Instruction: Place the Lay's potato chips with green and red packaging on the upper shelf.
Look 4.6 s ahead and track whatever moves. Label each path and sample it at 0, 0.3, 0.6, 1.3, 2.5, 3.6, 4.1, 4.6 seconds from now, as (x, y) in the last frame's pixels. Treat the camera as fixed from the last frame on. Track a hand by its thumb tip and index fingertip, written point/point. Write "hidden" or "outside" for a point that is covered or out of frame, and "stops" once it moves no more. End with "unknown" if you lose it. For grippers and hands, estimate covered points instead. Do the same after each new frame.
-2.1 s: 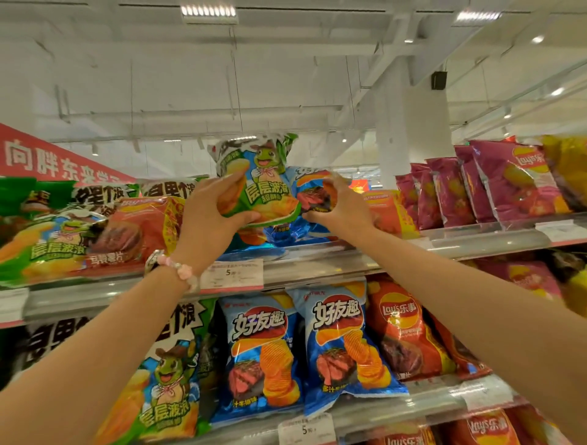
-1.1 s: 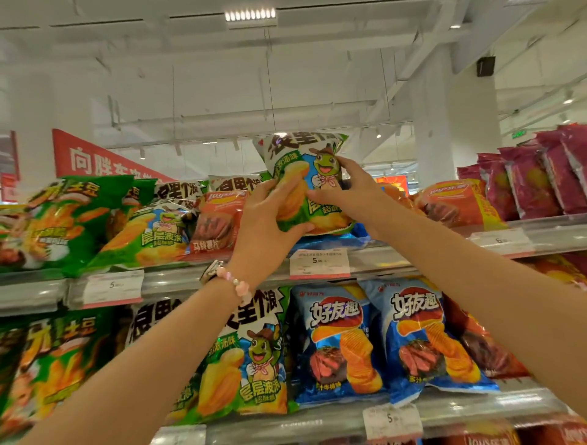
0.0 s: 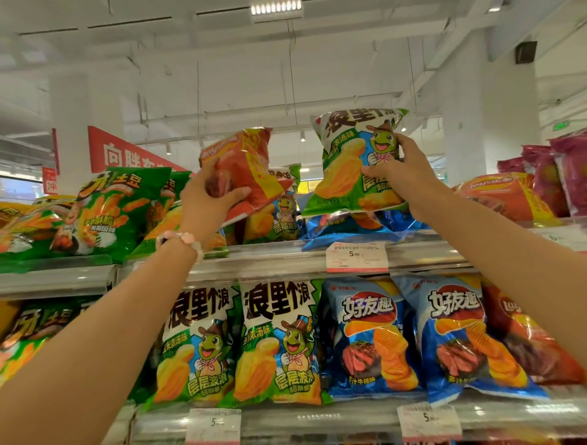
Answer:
green and white cartoon chip bag: (356, 162) (307, 171) (269, 184) (297, 203) stops
red Lay's chip bag: (240, 172) (219, 167) (205, 178) (264, 183) (557, 129) (551, 176) (551, 180) (554, 182)
left hand: (250, 189)/(218, 154) (227, 185)/(192, 144) (211, 204)/(173, 152) (273, 214)/(242, 155) (576, 207)/(528, 159) outside/(541, 212) (556, 208)/(501, 177) (551, 210)/(482, 171)
right hand: (360, 171)/(382, 137) (308, 177)/(332, 144) (259, 203)/(285, 171) (310, 156)/(320, 149) (573, 135)/outside (573, 196)/outside (575, 201)/outside outside

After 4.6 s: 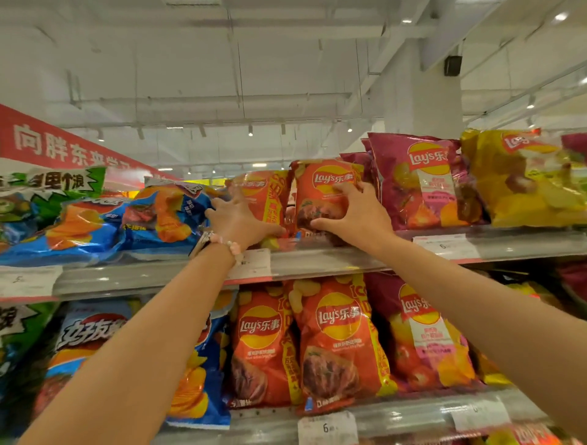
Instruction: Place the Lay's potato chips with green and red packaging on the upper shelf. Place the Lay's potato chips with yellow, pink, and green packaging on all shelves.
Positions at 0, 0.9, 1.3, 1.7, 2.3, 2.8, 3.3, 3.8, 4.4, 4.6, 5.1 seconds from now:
yellow Lay's chip bag: (525, 179) (525, 179) (525, 179) (525, 179) (544, 177) (551, 163) outside outside outside outside outside
left hand: (286, 229)/(234, 185) (289, 223)/(248, 190) (283, 209)/(258, 184) (432, 168)/(419, 147) (536, 222)/(487, 171) (525, 216)/(507, 165) outside/(529, 140) outside outside outside outside
right hand: (312, 218)/(335, 181) (321, 214)/(337, 178) (338, 195)/(345, 165) (532, 155)/(536, 121) (561, 194)/(565, 149) (562, 188)/(569, 141) outside outside outside outside outside

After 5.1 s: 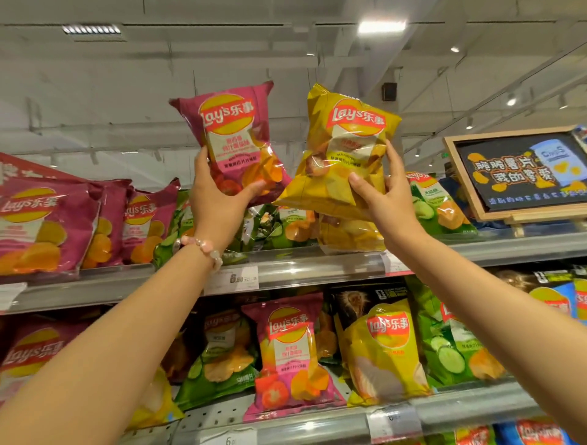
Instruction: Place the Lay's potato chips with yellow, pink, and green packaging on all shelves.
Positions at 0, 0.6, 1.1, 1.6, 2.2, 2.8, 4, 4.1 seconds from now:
yellow Lay's chip bag: (344, 154) (268, 190) (280, 216) (264, 217) (278, 219) stops
pink Lay's chip bag: (234, 142) (140, 158) (131, 175) (95, 180) (100, 214) (116, 216) (122, 218) (122, 218)
left hand: (263, 178)/(213, 145) (155, 189)/(109, 151) (135, 207)/(96, 163) (99, 211)/(50, 163) (97, 246)/(66, 191) (114, 252)/(96, 202) (233, 212)/(208, 177) (275, 211)/(249, 170)
right hand: (352, 172)/(383, 140) (271, 199)/(295, 164) (282, 222)/(297, 196) (257, 207)/(280, 168) (167, 246)/(180, 221) (174, 245)/(186, 220) (279, 210)/(281, 178) (324, 203)/(327, 172)

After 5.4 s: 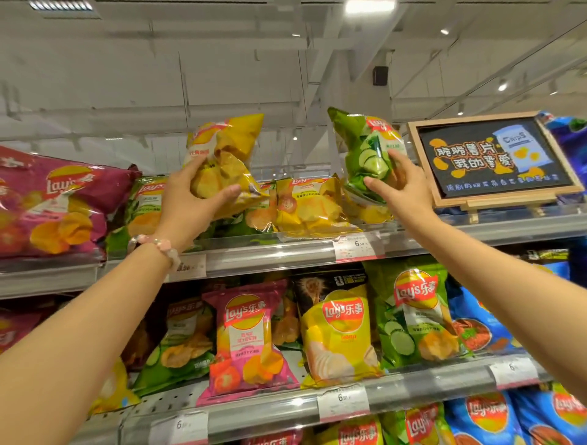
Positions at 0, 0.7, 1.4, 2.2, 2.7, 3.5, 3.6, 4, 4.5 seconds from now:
yellow Lay's chip bag: (225, 165) (163, 140) (225, 155) (377, 129) (372, 181) (370, 190) (369, 191) (374, 189) (374, 189)
green Lay's cucumber chip bag: (369, 154) (241, 190) (242, 203) stops
left hand: (240, 185)/(210, 152) (186, 159)/(141, 122) (256, 188)/(191, 128) (332, 258)/(313, 192) (324, 259)/(313, 210) (322, 260)/(312, 214) (323, 260)/(313, 214) (326, 267)/(313, 224) (371, 412)/(346, 321)
right hand: (364, 178)/(387, 152) (208, 202)/(241, 176) (277, 147)/(289, 141) (364, 147)/(408, 111) (373, 190)/(393, 167) (367, 207)/(389, 176) (366, 211)/(390, 173) (377, 216)/(389, 189) (406, 327)/(433, 284)

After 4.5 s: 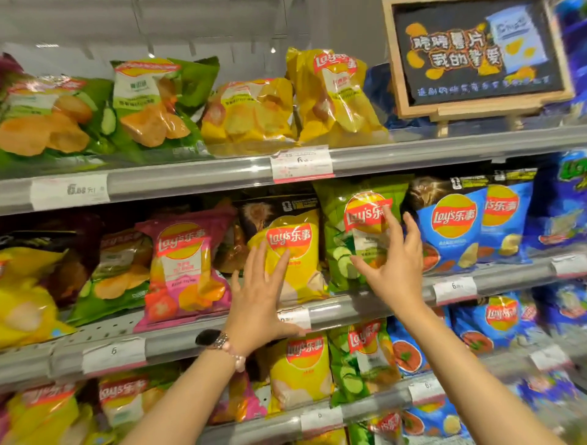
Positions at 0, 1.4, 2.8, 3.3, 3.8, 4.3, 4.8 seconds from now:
light green Lay's cucumber chip bag: (362, 229) (315, 248) (182, 261) stops
pink Lay's tomato chip bag: (183, 266) (190, 261) (89, 281) (89, 281) (73, 281) (115, 276) (120, 274)
yellow and black Lay's chip bag: (23, 289) (23, 289) (23, 289) (23, 289) (23, 289) (17, 289) (2, 275)
left hand: (309, 331)/(288, 248) (216, 291)/(151, 259) (88, 335)/(33, 280) (92, 335)/(26, 283) (68, 356)/outside (27, 323)/outside (4, 304)/outside
right hand: (353, 252)/(386, 207) (302, 280)/(340, 221) (164, 286)/(211, 238) (107, 295)/(159, 234) (52, 321)/(101, 256) (95, 301)/(130, 253) (97, 296)/(133, 252)

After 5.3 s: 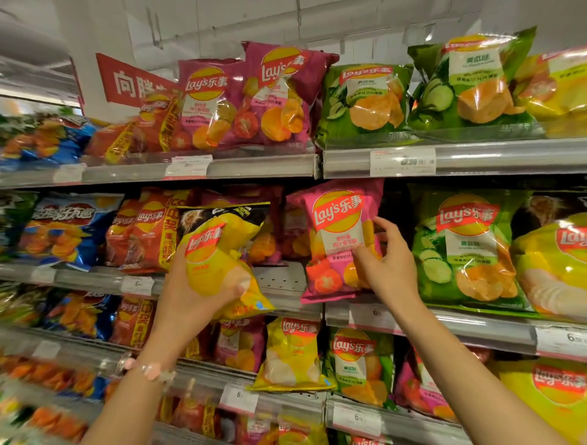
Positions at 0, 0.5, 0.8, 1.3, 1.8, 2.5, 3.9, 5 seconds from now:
pink Lay's tomato chip bag: (339, 239) (295, 233) (299, 233) (270, 232) stops
yellow and black Lay's chip bag: (220, 259) (219, 261) (242, 258) (337, 275) (458, 274) outside outside outside
left hand: (245, 289)/(190, 233) (241, 303)/(186, 236) (267, 307)/(210, 235) (372, 328)/(310, 243) (522, 367)/(444, 256) outside/(557, 282) outside outside/(555, 381)
right hand: (353, 244)/(373, 216) (299, 245)/(315, 231) (303, 239)/(318, 226) (358, 278)/(396, 229) (467, 291)/(543, 236) outside outside outside

